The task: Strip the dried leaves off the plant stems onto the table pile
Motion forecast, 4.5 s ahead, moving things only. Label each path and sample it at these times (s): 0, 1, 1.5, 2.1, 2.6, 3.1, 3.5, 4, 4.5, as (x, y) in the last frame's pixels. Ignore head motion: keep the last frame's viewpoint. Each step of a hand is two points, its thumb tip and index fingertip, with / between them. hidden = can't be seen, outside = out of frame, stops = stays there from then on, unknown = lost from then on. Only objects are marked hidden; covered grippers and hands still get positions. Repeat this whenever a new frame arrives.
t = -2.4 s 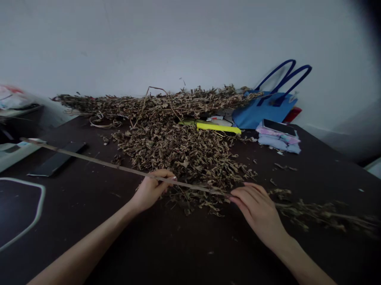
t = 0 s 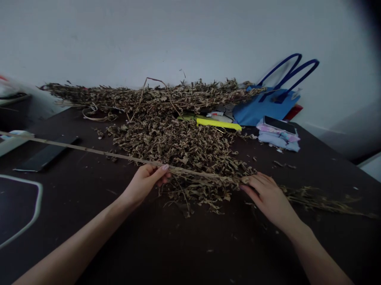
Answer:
long dried plant stem with leaves: (196, 173) (196, 172) (196, 172) (196, 171) (197, 172) (196, 175) (194, 175) (192, 181) (188, 179)
left hand: (170, 167)/(171, 177) (166, 168)/(161, 184) (168, 170)/(161, 179) (165, 163)/(166, 171) (161, 158)/(164, 171) (168, 166)/(170, 164) (167, 164)/(170, 171) (179, 175)/(180, 179) (176, 175)/(177, 174)
right hand: (242, 187)/(241, 185) (243, 186)/(241, 184) (243, 186)/(243, 187) (242, 187)/(242, 185) (242, 188)/(240, 184) (239, 190)/(235, 186) (233, 193)/(232, 189) (230, 195)/(230, 193) (236, 196)/(229, 182)

